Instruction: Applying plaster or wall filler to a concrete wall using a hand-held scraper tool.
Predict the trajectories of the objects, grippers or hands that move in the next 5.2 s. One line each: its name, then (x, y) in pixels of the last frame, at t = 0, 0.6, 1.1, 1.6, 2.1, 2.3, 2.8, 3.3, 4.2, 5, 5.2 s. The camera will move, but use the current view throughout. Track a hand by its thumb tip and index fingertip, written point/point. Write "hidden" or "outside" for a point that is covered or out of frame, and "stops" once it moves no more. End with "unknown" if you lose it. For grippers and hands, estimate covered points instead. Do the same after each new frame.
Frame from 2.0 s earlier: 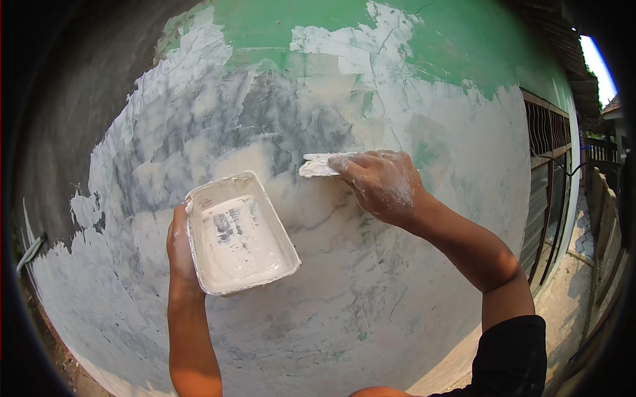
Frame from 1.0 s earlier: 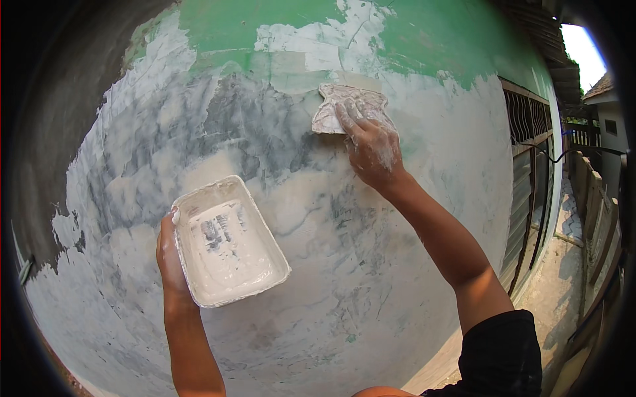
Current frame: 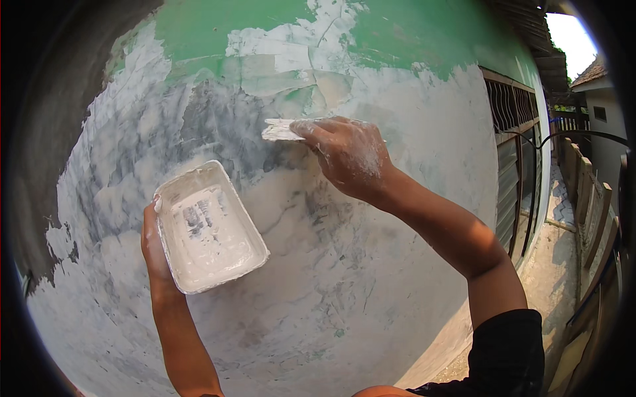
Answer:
white rectangular plastic plaster tub: (210, 228) (202, 236) (195, 241) (191, 245) (191, 248) (184, 249) (183, 256) (176, 258) (183, 267) (171, 286) (189, 330)
plaster-covered flat scraper: (310, 130) (324, 125) (293, 192) (285, 137) (331, 44) (286, 99) (315, 86) (301, 110) (318, 94) (261, 158) (271, 289)
left hand: (156, 199)/(180, 186) (147, 210)/(171, 197) (144, 216)/(167, 204) (139, 220)/(162, 208) (137, 222)/(160, 210) (134, 224)/(157, 212) (132, 231)/(153, 219) (124, 232)/(147, 223) (133, 243)/(152, 233) (126, 267)/(144, 255) (140, 319)/(154, 305)
right hand: (314, 147)/(300, 136) (327, 137)/(315, 119) (297, 197)/(276, 183) (292, 159)/(277, 134) (331, 53)/(327, 44) (285, 111)/(274, 105) (306, 107)/(295, 86) (304, 121)/(296, 108) (309, 119)/(298, 91) (272, 177)/(259, 165) (280, 299)/(266, 282)

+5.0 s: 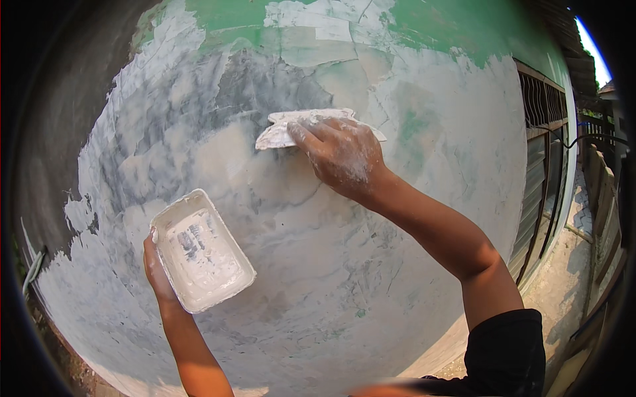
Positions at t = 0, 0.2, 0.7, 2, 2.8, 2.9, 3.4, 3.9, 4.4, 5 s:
white rectangular plastic plaster tub: (202, 252) (215, 298) (230, 340) (200, 357) (229, 358) (227, 359) (234, 354) (241, 347) (231, 356) (230, 358)
plaster-covered flat scraper: (313, 128) (311, 262) (281, 284) (260, 318) (246, 339) (244, 341) (250, 336) (259, 332) (243, 339) (240, 341)
left hand: (155, 231)/(176, 219) (164, 285)/(180, 271) (181, 337)/(184, 333) (154, 357)/(157, 350) (177, 356)/(181, 350) (175, 356)/(182, 350) (184, 352)/(190, 343) (197, 346)/(196, 337) (185, 358)/(189, 349) (193, 362)/(184, 351)
right hand: (323, 148)/(311, 134) (318, 273)/(307, 254) (294, 279)/(286, 276) (260, 300)/(246, 295) (228, 315)/(213, 328) (225, 320)/(212, 329) (230, 319)/(223, 332) (237, 314)/(228, 327) (224, 323)/(214, 329) (215, 324)/(212, 336)

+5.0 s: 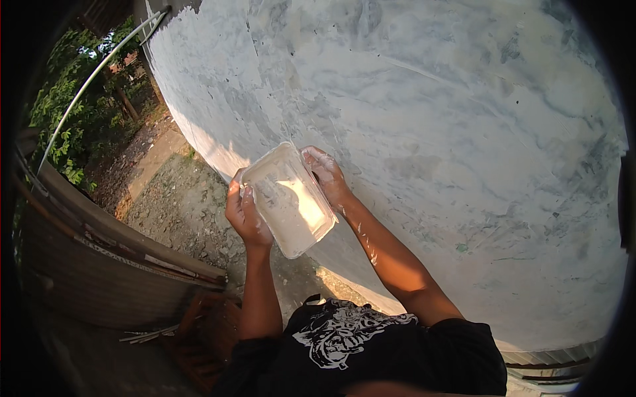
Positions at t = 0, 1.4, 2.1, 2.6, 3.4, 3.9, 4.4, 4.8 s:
white rectangular plastic plaster tub: (288, 199) (262, 190) (276, 186) (286, 167) (282, 174) (276, 175) (282, 178) (283, 175)
plaster-covered flat scraper: (316, 184) (304, 161) (294, 129) (314, 160) (301, 153) (279, 166) (298, 159) (312, 137)
left hand: (247, 189)/(249, 171) (219, 180)/(225, 172) (238, 157)/(247, 152) (251, 140)/(260, 133) (241, 160)/(247, 141) (237, 166)/(243, 147) (244, 163)/(250, 153) (235, 167)/(245, 160)
right hand: (304, 154)/(295, 161) (312, 167)/(318, 150) (296, 142)/(266, 132) (322, 160)/(301, 143) (309, 149)/(312, 130) (283, 174)/(287, 143) (303, 144)/(307, 131) (322, 133)/(331, 109)

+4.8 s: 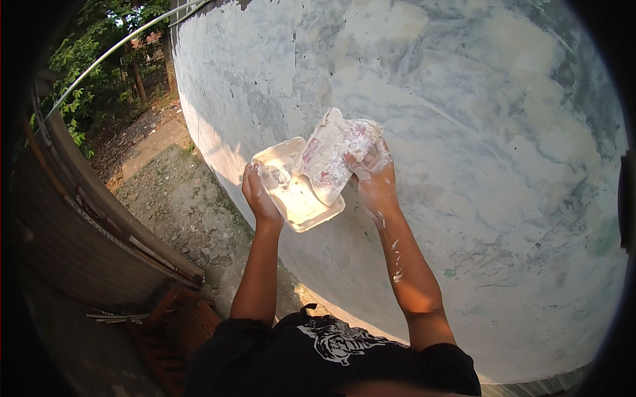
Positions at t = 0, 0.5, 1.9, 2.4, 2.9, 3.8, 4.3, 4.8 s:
white rectangular plastic plaster tub: (297, 186) (302, 189) (404, 80) (439, 59) (523, 47) (438, 4) (440, 6) outside
plaster-covered flat scraper: (335, 155) (341, 138) (488, 26) (574, 46) hidden hidden hidden hidden
left hand: (254, 168)/(264, 163) (264, 166)/(273, 164) (370, 16)/(397, 28) (426, 11)/(460, 37) outside/(523, 25) outside outside outside
right hand: (346, 152)/(356, 133) (352, 145)/(365, 125) (500, 22)/(496, 13) unknown

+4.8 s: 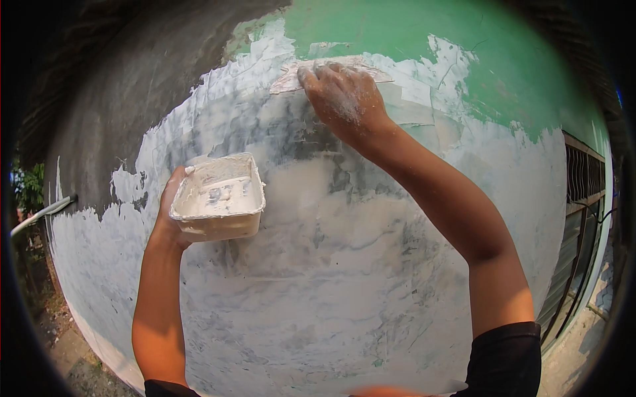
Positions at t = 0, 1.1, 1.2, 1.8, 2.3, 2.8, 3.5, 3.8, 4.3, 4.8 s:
white rectangular plastic plaster tub: (219, 197) (194, 199) (193, 199) (220, 198) (241, 197) (230, 200) (279, 204) (283, 204) (322, 194) (346, 181)
plaster-covered flat scraper: (326, 73) (291, 146) (292, 152) (372, 167) (345, 74) (380, 59) (411, 65) (382, 105) (456, 76) (452, 113)
left hand: (190, 165)/(218, 165) (165, 171)/(193, 171) (164, 172)/(191, 171) (185, 168)/(213, 167) (203, 162)/(231, 165) (192, 163)/(221, 164) (238, 161)/(264, 166) (248, 162)/(274, 166) (281, 151)/(306, 156) (307, 139)/(332, 146)
right hand: (320, 93)/(323, 94) (289, 145)/(291, 147) (295, 149)/(292, 148) (379, 178)/(357, 156) (355, 85)/(348, 78) (393, 77)/(377, 66) (416, 72)/(407, 63) (397, 112)/(382, 104) (456, 87)/(449, 74) (460, 119)/(453, 110)

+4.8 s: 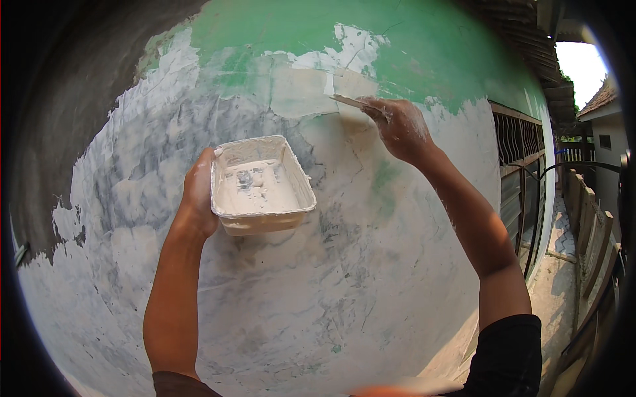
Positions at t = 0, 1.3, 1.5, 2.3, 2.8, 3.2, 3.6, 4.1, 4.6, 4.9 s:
white rectangular plastic plaster tub: (260, 185) (242, 183) (237, 182) (249, 178) (258, 181) (278, 179) (309, 180) (320, 182) (311, 170) (312, 174)
plaster-covered flat scraper: (360, 104) (300, 84) (300, 138) (339, 124) (324, 78) (386, 76) (373, 130) (421, 73) (394, 65) (374, 59)
left hand: (220, 150)/(244, 153) (202, 150)/(224, 150) (198, 148)/(222, 148) (207, 146)/(230, 147) (213, 146)/(236, 146) (235, 144)/(258, 146) (259, 145)/(282, 146) (273, 147)/(296, 148) (269, 130)/(292, 133) (269, 133)/(291, 138)
right hand: (368, 109)/(361, 102) (309, 92)/(298, 87) (317, 132)/(300, 126) (346, 129)/(335, 117) (334, 89)/(321, 78) (388, 85)/(382, 75) (373, 149)/(366, 122) (424, 81)/(423, 74) (358, 123)/(346, 115) (382, 73)/(373, 63)

